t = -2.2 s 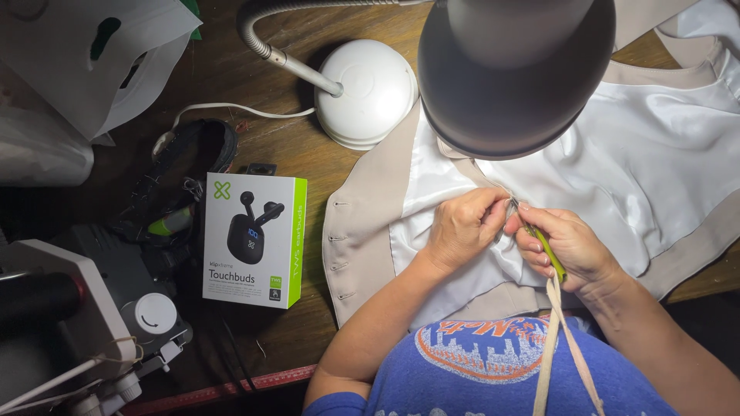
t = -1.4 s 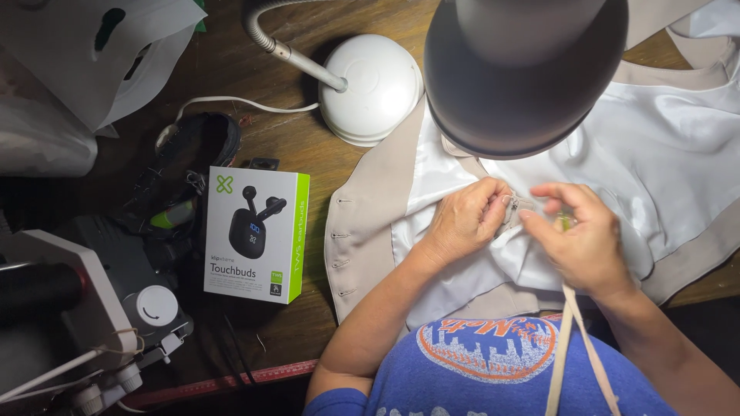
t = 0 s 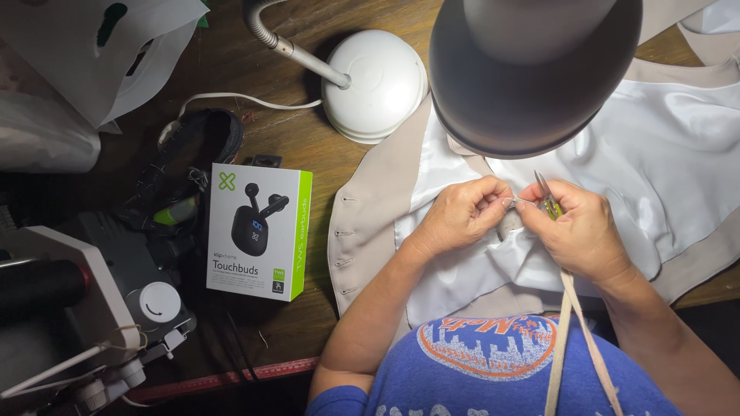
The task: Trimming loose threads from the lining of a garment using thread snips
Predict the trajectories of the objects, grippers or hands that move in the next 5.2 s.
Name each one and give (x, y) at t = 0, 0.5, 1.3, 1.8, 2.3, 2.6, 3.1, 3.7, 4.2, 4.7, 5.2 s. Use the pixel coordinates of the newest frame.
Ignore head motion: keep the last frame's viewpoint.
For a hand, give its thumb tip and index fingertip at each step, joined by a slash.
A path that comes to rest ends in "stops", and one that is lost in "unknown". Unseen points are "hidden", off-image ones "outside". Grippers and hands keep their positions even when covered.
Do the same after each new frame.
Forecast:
green thread snips on a ribbon: (552, 205) (559, 203) (547, 205) (547, 208) (554, 204) (555, 206) (553, 210) (547, 247) (547, 243) (544, 235) (543, 230)
left hand: (505, 203)/(504, 206) (490, 200)/(507, 197) (500, 197)/(500, 195) (502, 198)/(501, 198) (493, 203)/(492, 204) (508, 203)/(501, 204) (495, 202)/(503, 206) stops
right hand: (523, 206)/(524, 205) (524, 203)/(523, 201) (519, 208)/(521, 201) (522, 208)/(521, 201) (523, 204)/(520, 201) (523, 204)/(521, 199) (522, 205)/(520, 199) (545, 205)/(507, 232) (532, 212)/(507, 223) (530, 208)/(504, 230) (528, 205)/(508, 228)

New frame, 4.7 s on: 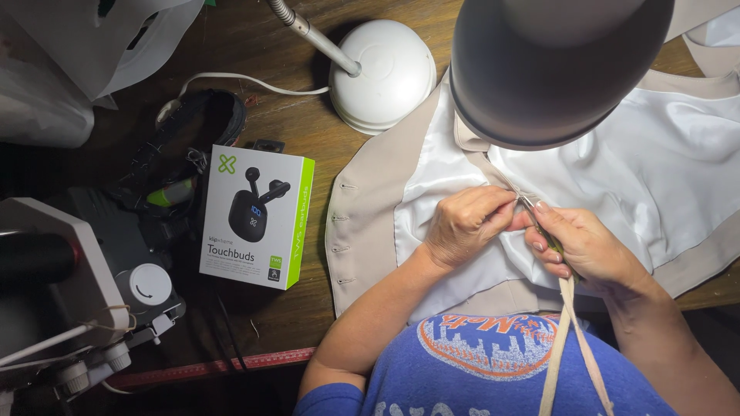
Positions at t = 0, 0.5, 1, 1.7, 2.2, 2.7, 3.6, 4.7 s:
green thread snips on a ribbon: (547, 235) (546, 230) (548, 230) (548, 231) (549, 232) (549, 233) (549, 232) (557, 214)
right hand: (535, 206)/(507, 228) (533, 204)/(511, 226) (529, 202)/(512, 228) (529, 204)/(513, 227) (528, 204)/(514, 228) (528, 206)/(517, 230) (531, 205)/(511, 227) (527, 208)/(526, 204)

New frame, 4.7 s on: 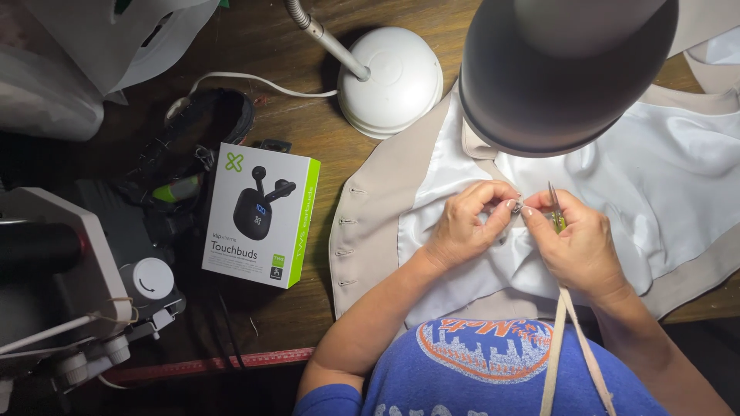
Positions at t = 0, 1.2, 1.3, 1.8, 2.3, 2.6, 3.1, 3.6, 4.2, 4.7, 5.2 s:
green thread snips on a ribbon: (558, 220) (563, 218) (562, 218) (564, 218) (566, 217) (563, 220) (571, 219) (555, 247) (540, 247) stops
left hand: (509, 205)/(513, 202) (508, 202)/(509, 201) (513, 204)/(514, 198) (511, 199)/(508, 203) (514, 205)/(509, 204) (525, 212)/(517, 194) (514, 203)/(517, 202) stops
right hand: (529, 212)/(529, 209) (529, 210)/(526, 207) (530, 210)/(528, 204) (530, 210)/(529, 205) (533, 209)/(532, 204) (534, 211)/(527, 203) (543, 207)/(536, 201) (563, 214)/(514, 222) (537, 219)/(507, 234) (536, 220)/(520, 233) (536, 220)/(511, 237)

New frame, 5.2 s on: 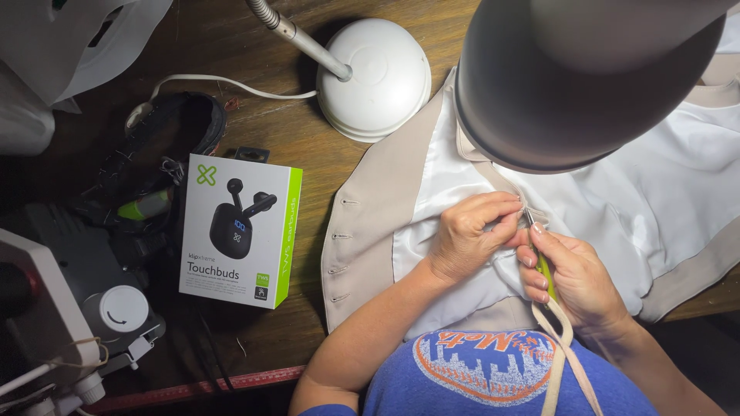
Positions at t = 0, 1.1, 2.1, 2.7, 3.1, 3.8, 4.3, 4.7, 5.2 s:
green thread snips on a ribbon: (541, 257) (546, 253) (571, 249) (567, 225) (596, 231) (543, 250) stops
right hand: (534, 226)/(509, 244) (533, 226)/(514, 240) (540, 242)/(533, 230) (539, 219)/(540, 218) (572, 222)/(576, 199) (537, 215)/(505, 232) (534, 218)/(516, 238) (533, 218)/(514, 237) (530, 213)/(518, 237)

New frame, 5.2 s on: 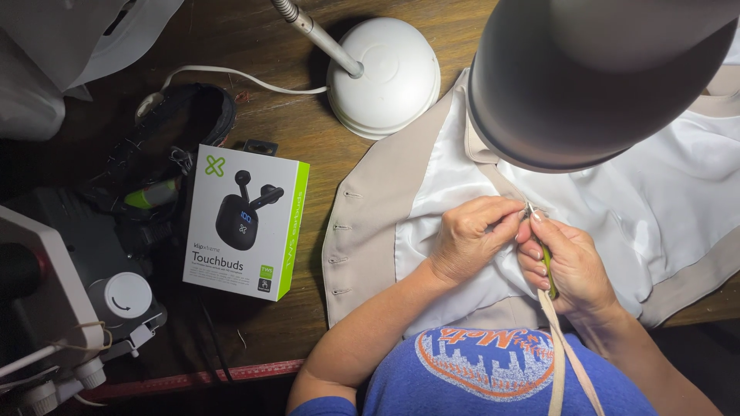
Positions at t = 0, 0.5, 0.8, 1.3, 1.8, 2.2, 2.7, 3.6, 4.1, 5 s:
green thread snips on a ribbon: (543, 251) (560, 228) (565, 225) (535, 246) (537, 243) (529, 241) (530, 241) (558, 242) (548, 221) (667, 321)
left hand: (514, 214)/(520, 207) (515, 216)/(519, 212) (505, 209)/(505, 211) (505, 207)/(511, 202) (504, 208)/(509, 197) (502, 207)/(508, 196) (505, 211)/(514, 203) (505, 208)/(509, 206) (502, 205)/(507, 190) (497, 194)/(502, 189)
right hand: (534, 214)/(522, 238) (534, 215)/(534, 217) (543, 215)/(540, 218) (541, 215)/(501, 232) (542, 208)/(506, 228) (533, 209)/(502, 232) (525, 207)/(504, 234) (577, 205)/(537, 228) (519, 202)/(522, 205) (636, 311)/(638, 345)

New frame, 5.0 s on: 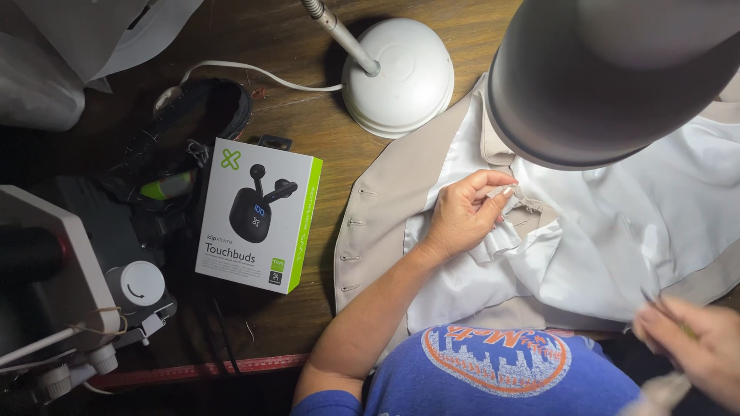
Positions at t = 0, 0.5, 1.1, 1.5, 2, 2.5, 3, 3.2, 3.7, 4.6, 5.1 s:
green thread snips on a ribbon: (676, 322) (572, 234) (560, 220) (539, 214) (679, 302) (692, 273) (549, 232) (698, 219) (671, 219) (622, 250) (623, 249)
beige vest with white satin lining: (568, 199) (575, 204) (567, 203) (562, 200) (566, 202) (609, 190) (737, 233) (630, 211) (650, 182) (631, 198) (631, 205)
left hand: (509, 192)/(514, 187) (512, 198)/(516, 192) (507, 189)/(503, 186) (505, 189)/(500, 186) (509, 189)/(504, 186) (534, 252)/(533, 242) (609, 385)/(599, 397) (590, 234)/(579, 227) (614, 209)/(620, 195) (617, 229)/(625, 225) (625, 238)/(631, 229)
right hand: (645, 312)/(646, 346) (546, 227)/(556, 210) (542, 204)/(544, 206) (538, 210)/(541, 219) (652, 296)/(643, 296) (659, 269)/(669, 263) (518, 254)/(518, 240) (654, 200)/(647, 190) (639, 196)/(640, 194) (623, 259)/(611, 253) (625, 258)/(618, 268)

